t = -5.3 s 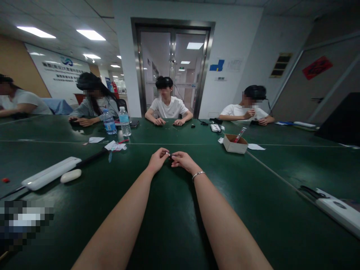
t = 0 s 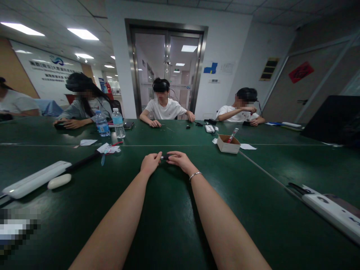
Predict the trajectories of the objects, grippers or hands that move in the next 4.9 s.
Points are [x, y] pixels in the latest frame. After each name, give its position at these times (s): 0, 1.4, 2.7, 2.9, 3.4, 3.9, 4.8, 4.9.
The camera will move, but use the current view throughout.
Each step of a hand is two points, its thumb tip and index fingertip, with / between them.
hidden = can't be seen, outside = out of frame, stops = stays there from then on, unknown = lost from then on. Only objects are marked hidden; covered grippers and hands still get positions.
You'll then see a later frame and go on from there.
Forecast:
left hand: [162, 152]/[160, 163] [163, 153]/[160, 162] [162, 155]/[162, 153] stops

